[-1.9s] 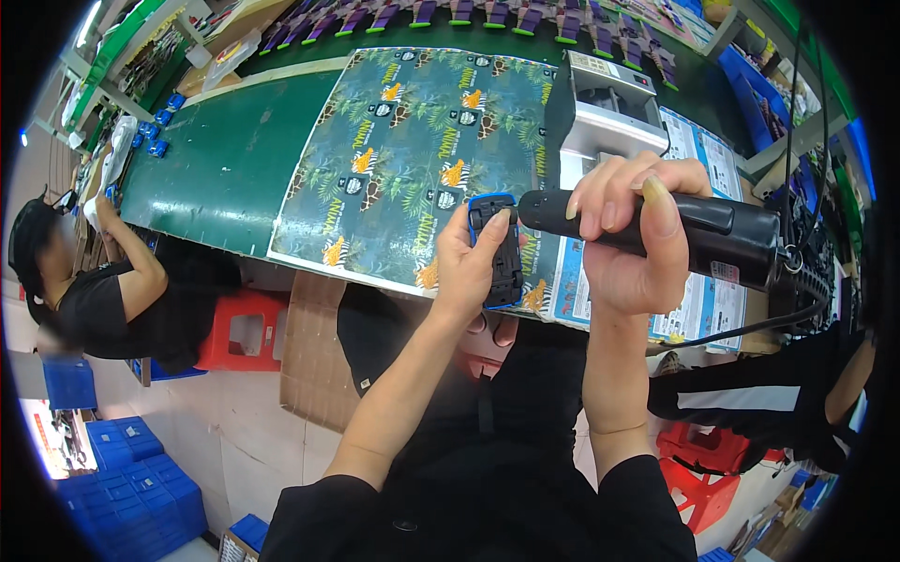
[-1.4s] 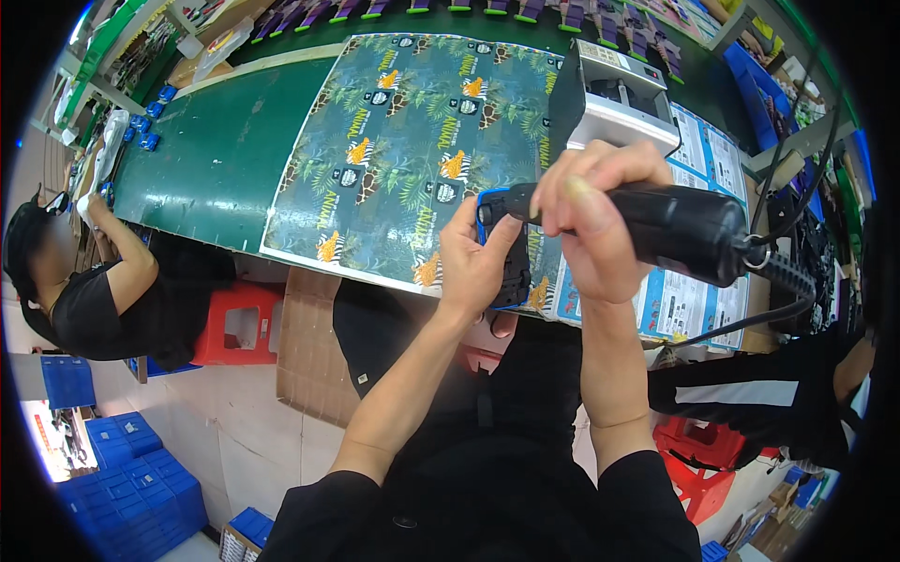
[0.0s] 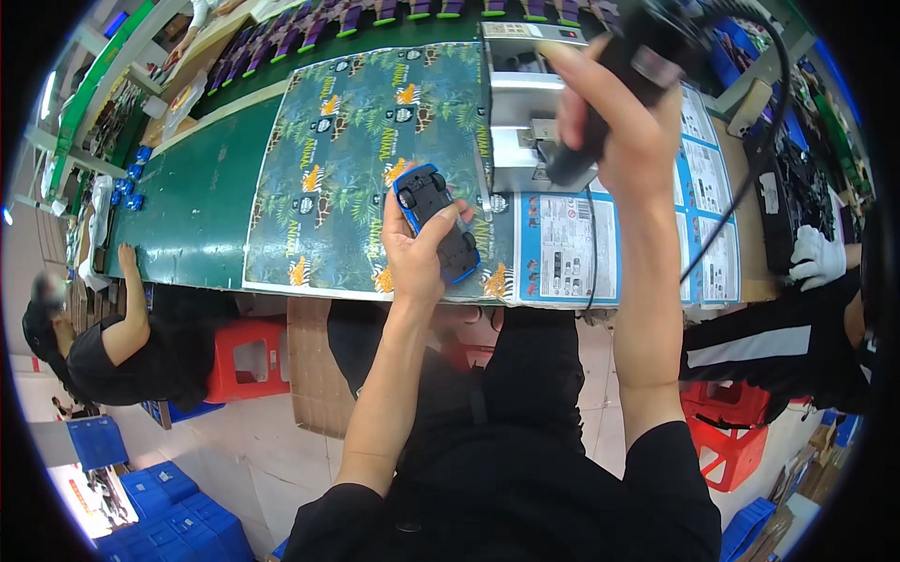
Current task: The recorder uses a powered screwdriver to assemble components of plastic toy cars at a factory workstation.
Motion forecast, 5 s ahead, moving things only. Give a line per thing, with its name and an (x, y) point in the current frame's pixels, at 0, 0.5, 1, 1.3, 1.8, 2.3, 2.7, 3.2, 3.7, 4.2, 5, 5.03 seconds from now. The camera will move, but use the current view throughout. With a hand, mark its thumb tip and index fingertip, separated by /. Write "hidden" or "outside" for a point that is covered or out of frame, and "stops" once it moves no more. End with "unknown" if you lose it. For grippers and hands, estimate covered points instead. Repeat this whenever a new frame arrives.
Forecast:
blue toy car with black underside: (437, 225) (449, 219) (446, 222) (446, 219) (442, 218) (462, 169) (280, 183) (108, 219) stops
black electric screwdriver: (626, 87) (592, 255) (552, 265) (545, 262) (620, 248) (622, 190) (642, 201) (645, 171) stops
left hand: (454, 213)/(427, 169) (456, 209)/(434, 178) (449, 210)/(430, 180) (450, 208)/(432, 177) (383, 189)/(429, 176) (451, 209)/(435, 152) (278, 226)/(246, 174) (223, 220)/(195, 221) (220, 224)/(200, 226) (223, 212)/(199, 219) (336, 84)/(336, 90) (336, 85)/(337, 91)
right hand: (564, 73)/(569, 90) (588, 260)/(579, 229) (542, 298)/(553, 251) (533, 309)/(546, 255) (606, 238)/(605, 212) (581, 164)/(594, 161) (625, 168)/(630, 168) (677, 221)/(687, 204) (350, 206)/(368, 211) (293, 167)/(312, 180) (299, 164)/(298, 154) (299, 166)/(298, 155)

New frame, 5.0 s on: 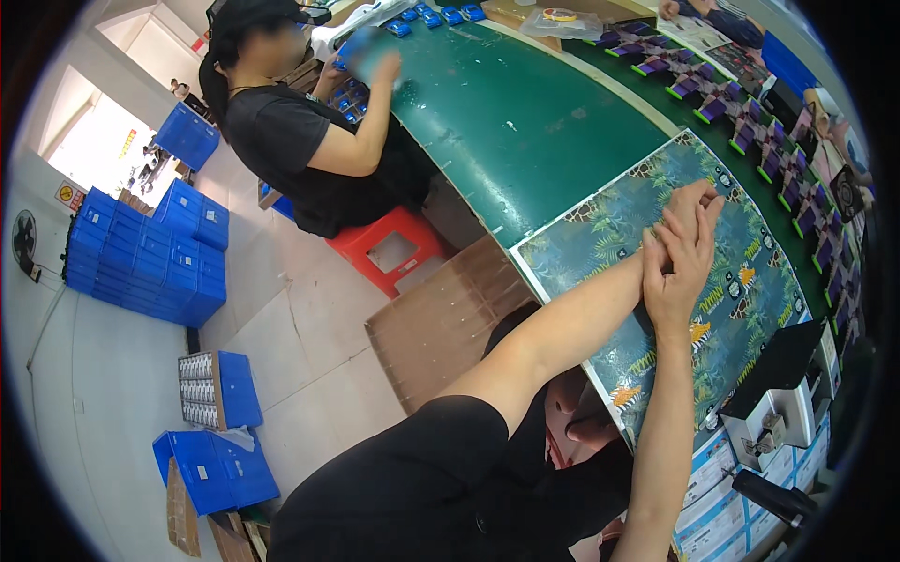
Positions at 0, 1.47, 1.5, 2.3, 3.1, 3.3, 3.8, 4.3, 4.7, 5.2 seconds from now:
left hand: (719, 203)/(710, 203) (723, 217)/(715, 212) (722, 217)/(714, 213) (727, 206)/(720, 208) (753, 229)/(748, 205) (766, 291)/(769, 264) (759, 277)/(757, 257) (761, 254)/(752, 194) (675, 155)/(684, 191) (666, 145)/(670, 204)
right hand: (656, 237)/(662, 228) (651, 240)/(653, 236) (650, 240)/(653, 236) (710, 230)/(729, 220) (716, 240)/(744, 217) (709, 248)/(755, 220) (708, 242)/(739, 217) (715, 248)/(748, 215) (755, 250)/(736, 239) (773, 253)/(759, 292)

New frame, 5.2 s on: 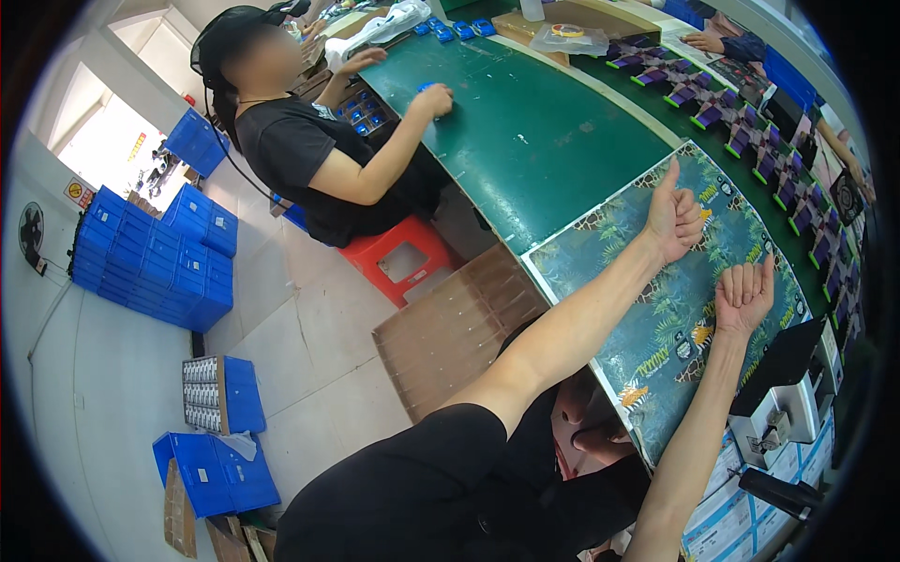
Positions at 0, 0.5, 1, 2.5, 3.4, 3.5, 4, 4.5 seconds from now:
left hand: (666, 156)/(671, 212) (725, 202)/(707, 244) (724, 204)/(712, 252) (656, 156)/(681, 196) (748, 350)/(728, 313) (735, 363)/(722, 319) (735, 354)/(717, 314) (751, 267)/(735, 277)
right hand: (771, 256)/(758, 294) (720, 237)/(707, 268) (723, 239)/(702, 267) (630, 258)/(638, 247) (789, 283)/(764, 270) (789, 282)/(764, 270) (781, 274)/(758, 267) (763, 255)/(738, 252)

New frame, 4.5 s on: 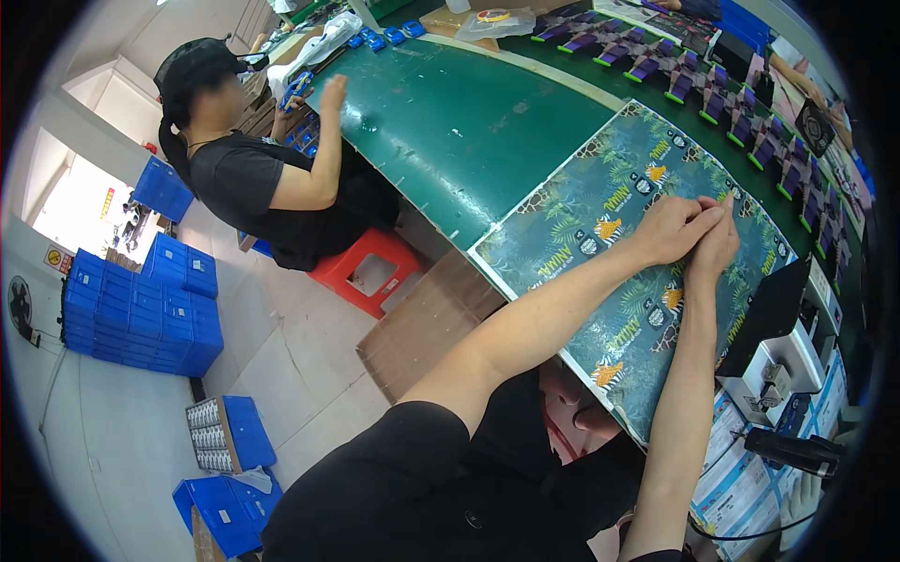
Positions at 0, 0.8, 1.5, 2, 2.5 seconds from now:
left hand: (717, 215)/(703, 229) (685, 163)/(687, 208) (687, 169)/(680, 199) (696, 169)/(692, 211) (695, 176)/(682, 206)
right hand: (730, 200)/(702, 201) (676, 195)/(692, 166) (683, 191)/(695, 167) stops

